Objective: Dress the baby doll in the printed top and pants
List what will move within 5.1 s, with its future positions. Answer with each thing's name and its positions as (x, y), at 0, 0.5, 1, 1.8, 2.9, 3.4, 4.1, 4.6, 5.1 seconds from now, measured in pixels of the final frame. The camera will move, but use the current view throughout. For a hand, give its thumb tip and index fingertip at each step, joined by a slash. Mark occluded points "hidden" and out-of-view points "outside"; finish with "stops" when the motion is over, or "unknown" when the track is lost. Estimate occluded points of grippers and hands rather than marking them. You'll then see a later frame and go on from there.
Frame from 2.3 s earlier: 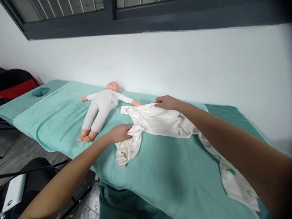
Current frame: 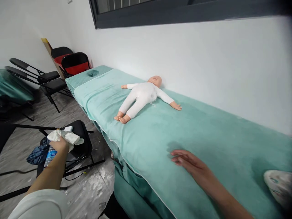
white baby top with teal print: (281, 187) (281, 187) (281, 187) outside outside outside outside outside outside
cream baby top: (65, 137) (66, 141) (75, 140) stops
left hand: (66, 133)/(64, 132) (78, 142)/(75, 140) (103, 139)/(101, 130) (252, 139)/(249, 139) (226, 127)/(226, 131) (268, 175)/(249, 162) (228, 133)/(219, 135) (212, 125)/(205, 127) (277, 150)/(263, 145)
right hand: (179, 156)/(173, 153) (191, 159)/(185, 155) (253, 176)/(249, 165) (265, 159)/(259, 154) outside unknown

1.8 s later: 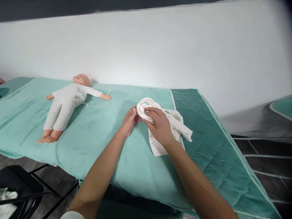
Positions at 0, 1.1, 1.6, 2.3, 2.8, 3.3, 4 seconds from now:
white baby top with teal print: (164, 128) (145, 126) (146, 136) (148, 127) (148, 124) (146, 133) (133, 126)
white baby pants with teal print: hidden (165, 111) (174, 109) (187, 105) (190, 121) (196, 126) (196, 126)
left hand: (136, 109)/(141, 108) (127, 106)/(131, 108) (151, 127)/(145, 123) (130, 110)/(129, 113) (121, 108)/(120, 111) (139, 113)/(139, 111) (89, 97)/(90, 96)
right hand: (144, 119)/(143, 117) (160, 108)/(163, 103) unknown

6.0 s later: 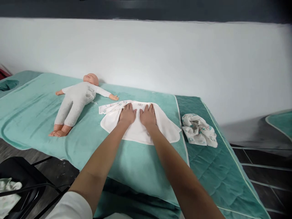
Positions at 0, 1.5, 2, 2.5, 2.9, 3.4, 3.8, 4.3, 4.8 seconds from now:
left hand: (135, 109)/(130, 103) (108, 118)/(107, 111) (106, 110)/(103, 104) (112, 121)/(112, 118) (132, 134)/(137, 131) (110, 128)/(110, 123) (119, 128)/(121, 125) (120, 129)/(122, 127) (136, 128)/(139, 126)
right hand: (142, 110)/(148, 105) (129, 137)/(131, 125) (124, 109)/(124, 107) (124, 106)/(123, 107) (138, 108)/(137, 107) (127, 106)/(126, 103) (120, 116)/(119, 110) (122, 121)/(121, 112) (166, 120)/(172, 124)

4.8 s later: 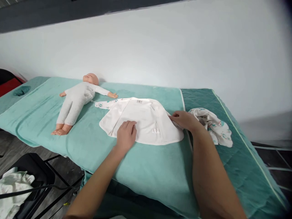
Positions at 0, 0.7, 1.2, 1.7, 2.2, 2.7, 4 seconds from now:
white baby top with teal print: (141, 120) (140, 119) (140, 119) (140, 119) (140, 119) (139, 118) (134, 122)
left hand: (133, 126)/(136, 124) (163, 118)/(160, 108) (175, 153)/(174, 143) (164, 148)/(167, 141) (158, 137)/(160, 133) (164, 130)/(158, 128) (146, 159)/(152, 150)
right hand: (168, 117)/(174, 121) (188, 103)/(186, 102) (152, 114)/(151, 106) (159, 109)/(157, 104) (158, 111)/(155, 106) (163, 110)/(157, 105) (151, 120)/(150, 112)

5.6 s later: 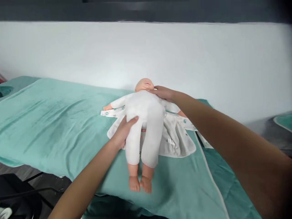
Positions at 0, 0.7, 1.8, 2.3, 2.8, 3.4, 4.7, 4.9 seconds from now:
baby doll: (145, 114) (152, 127) (165, 133) (164, 132) (163, 132) (164, 129) (153, 127) (155, 130)
white baby top with teal print: (171, 135) (128, 130) (134, 132) (134, 132) (134, 133) (134, 132) (155, 123) (152, 121)
left hand: (140, 117)/(139, 114) (134, 118)/(137, 119) (121, 113)/(120, 112) (120, 111)/(118, 111) (127, 113)/(126, 114) (124, 115)/(125, 112) (150, 106)/(150, 109) (169, 121)/(171, 127)
right hand: (148, 90)/(152, 89) (127, 108)/(127, 102) (128, 114)/(133, 112) (130, 116)/(135, 114) (130, 114)/(135, 113) (152, 109)/(151, 105) (161, 118)/(161, 108) (162, 118)/(161, 108)

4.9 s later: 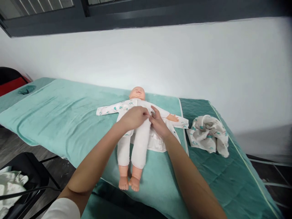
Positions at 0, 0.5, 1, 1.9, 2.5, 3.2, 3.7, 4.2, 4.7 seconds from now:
baby doll: (137, 127) (137, 127) (137, 127) (137, 127) (134, 116) (133, 115) (134, 119) (135, 124) (135, 124)
white baby top with teal print: (137, 116) (129, 117) (129, 119) (155, 129) (157, 133) (157, 126) (157, 118) (145, 114) (139, 118)
left hand: (147, 115)/(149, 121) (125, 134)/(125, 130) (112, 117)/(112, 110) (150, 110)/(149, 104) (165, 114)/(167, 110) (159, 113)/(158, 113) unknown
right hand: (147, 114)/(151, 106) (148, 115)/(150, 108) (148, 115)/(150, 108) (170, 118)/(170, 123) (164, 119)/(168, 123) unknown

